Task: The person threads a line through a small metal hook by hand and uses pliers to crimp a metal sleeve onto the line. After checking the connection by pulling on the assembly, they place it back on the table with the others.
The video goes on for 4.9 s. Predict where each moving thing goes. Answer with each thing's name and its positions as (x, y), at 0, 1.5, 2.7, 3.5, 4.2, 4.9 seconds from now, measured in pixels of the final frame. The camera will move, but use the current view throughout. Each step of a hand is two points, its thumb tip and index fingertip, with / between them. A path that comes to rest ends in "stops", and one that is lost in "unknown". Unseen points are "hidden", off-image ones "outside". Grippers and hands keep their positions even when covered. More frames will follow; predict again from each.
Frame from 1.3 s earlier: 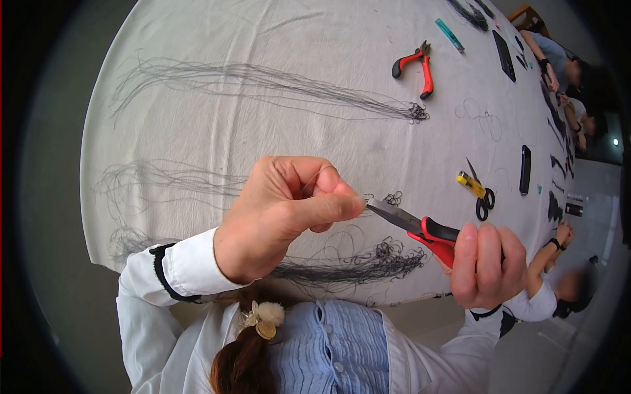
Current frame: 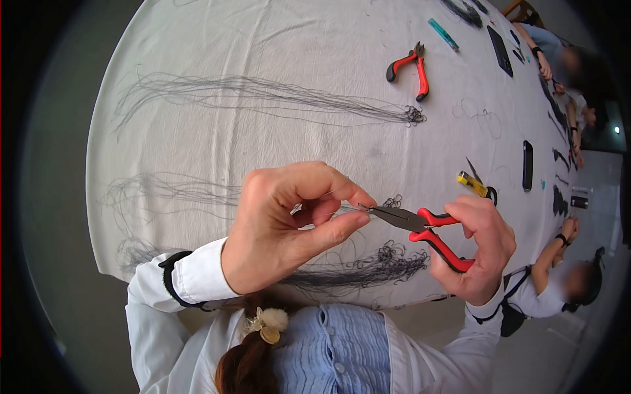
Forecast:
red and black long-nose pliers: (426, 226) (399, 241) (407, 235) (412, 238) (426, 236) (427, 244)
small metal hook with thin dark line: (365, 208) (344, 206) (351, 209) (357, 218) (369, 218) (365, 223)
left hand: (354, 220)/(344, 214) (336, 213)/(327, 219) (335, 214)/(323, 219) (339, 224)/(326, 228) (358, 239)/(354, 224) (357, 230)/(344, 224)
right hand: (437, 249)/(451, 209) (423, 243)/(447, 228) (428, 250)/(445, 222) (434, 257)/(449, 219) (447, 247)/(458, 226) (447, 257)/(465, 230)

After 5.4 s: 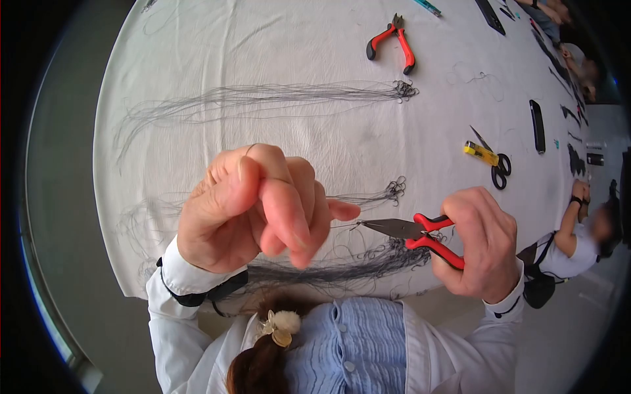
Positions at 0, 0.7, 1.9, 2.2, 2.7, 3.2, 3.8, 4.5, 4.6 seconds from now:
red and black long-nose pliers: (421, 231) (401, 238) (480, 104) (452, 83) (441, 83) stops
small metal hook with thin dark line: (357, 225) (338, 230) (233, 230) (268, 223) (269, 246) (276, 248) (371, 206) (408, 253) (408, 250)
left hand: (230, 139)/(263, 236) (299, 140)/(289, 194) (194, 110)/(195, 170) (218, 116)/(219, 170) (214, 131)/(216, 192) (200, 142)/(212, 201) (253, 208)/(289, 273) (212, 308)/(204, 296) (166, 288)/(165, 279)
right hand: (440, 247)/(447, 209) (428, 249)/(422, 225) (480, 131)/(491, 111) (450, 101)/(468, 95) (421, 122)/(432, 91) (292, 284)/(289, 233) (385, 209)/(378, 216) (416, 245)/(424, 242) (417, 242)/(426, 237)

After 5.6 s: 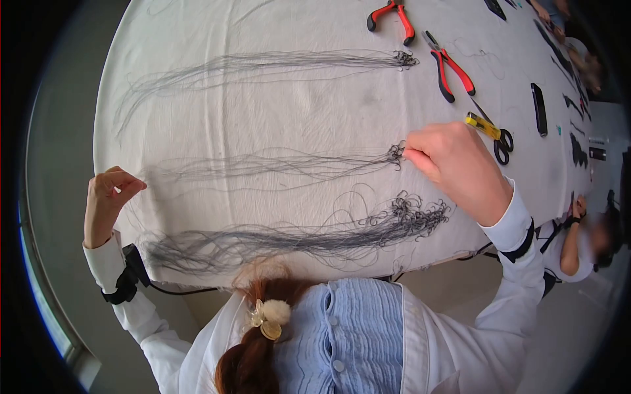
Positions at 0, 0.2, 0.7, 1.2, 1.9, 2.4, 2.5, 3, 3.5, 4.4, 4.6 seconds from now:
small metal hook with thin dark line: hidden hidden hidden hidden hidden hidden hidden (392, 231) (388, 320) (360, 229) (364, 237)
left hand: (139, 187)/(139, 186) (138, 188)/(139, 189) (136, 187)/(135, 187) (142, 190)/(142, 190) (109, 200)/(109, 206) (294, 257)/(288, 238) (313, 243)/(318, 225) (374, 233)/(379, 223) (370, 327)/(380, 316) (341, 218)/(353, 218) (347, 228)/(358, 226)
right hand: (421, 155)/(427, 158) (419, 156)/(416, 156) (423, 160)/(408, 137) (422, 155)/(420, 157) (423, 202)/(420, 190) (420, 223)/(419, 224) (420, 230)/(416, 228) (418, 232)/(419, 227) (420, 219)/(420, 215) (361, 253)/(375, 242) (371, 243)/(378, 239)

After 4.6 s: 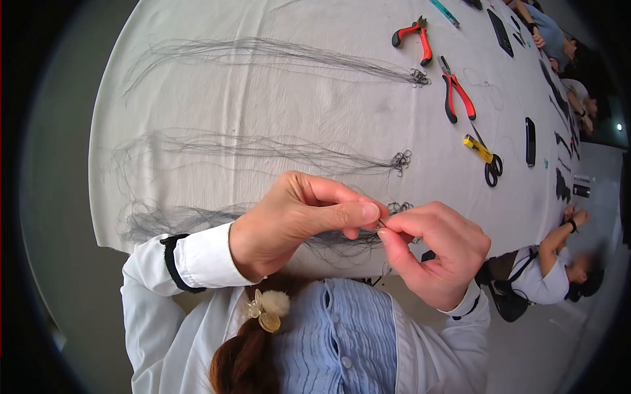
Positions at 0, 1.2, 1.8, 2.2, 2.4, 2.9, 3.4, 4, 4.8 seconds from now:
small metal hook with thin dark line: (382, 224) (421, 214) (394, 162) (398, 152) (393, 152) (384, 154) (387, 149) (388, 152) (377, 157)
left hand: (370, 212)/(376, 213) (405, 225)/(406, 205) (372, 164)/(370, 158) (379, 156)/(378, 144) (376, 162)/(371, 149) (366, 159)/(364, 151) (371, 158)/(367, 145) (365, 158)/(369, 144) (360, 158)/(359, 153)
right hand: (384, 231)/(395, 225) (428, 220)/(426, 219) (409, 178)/(412, 157) (408, 160)/(416, 145) (405, 161)/(410, 141) (404, 158)/(402, 147) (396, 154)/(405, 149) (396, 157)/(401, 153) (392, 167)/(393, 146)

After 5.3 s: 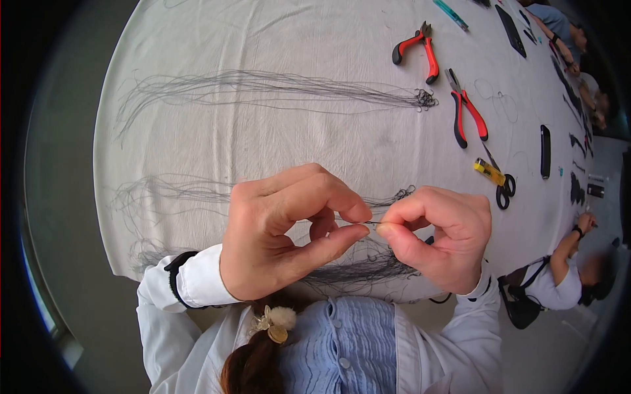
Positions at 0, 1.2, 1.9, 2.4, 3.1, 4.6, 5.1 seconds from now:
small metal hook with thin dark line: (374, 223) (377, 216) (374, 223) (374, 227) (363, 238) (364, 226) (369, 228)
left hand: (354, 234)/(350, 219) (353, 226)/(352, 217) (350, 222)/(351, 228) (354, 228)/(353, 225) (345, 242)/(348, 241) (346, 232)/(342, 230) (352, 234)/(350, 230)
right hand: (388, 224)/(393, 223) (388, 219)/(394, 219) (392, 223)/(395, 222) (395, 228)/(391, 221) (379, 247)/(379, 235) (378, 226)/(381, 218) (382, 232)/(388, 218)

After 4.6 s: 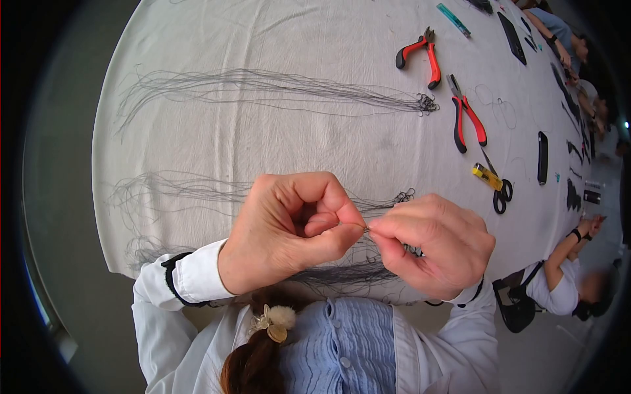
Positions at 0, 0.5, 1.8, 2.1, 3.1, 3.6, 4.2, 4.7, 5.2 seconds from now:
red and black long-nose pliers: (460, 101) (460, 101) (460, 101) (460, 101) (460, 101) (460, 101) (460, 101) (460, 101) (492, 109)
small metal hook with thin dark line: (368, 229) (372, 230) (367, 247) (366, 235) (364, 232) (364, 243) (378, 234) (366, 207) (360, 200)
left hand: (350, 233)/(347, 232) (355, 235)/(354, 232) (355, 246)/(340, 252) (350, 236)/(334, 240) (360, 243)/(357, 234) (354, 253)/(352, 245) (357, 246)/(356, 233) (353, 209)/(339, 223) (344, 199)/(328, 215)
right hand: (380, 229)/(385, 221) (385, 234)/(391, 221) (370, 267)/(373, 260) (385, 263)/(389, 262) (384, 235)/(386, 229) (383, 238)/(386, 237) (392, 235)/(401, 234) (452, 145)/(480, 114) (492, 144)/(487, 127)

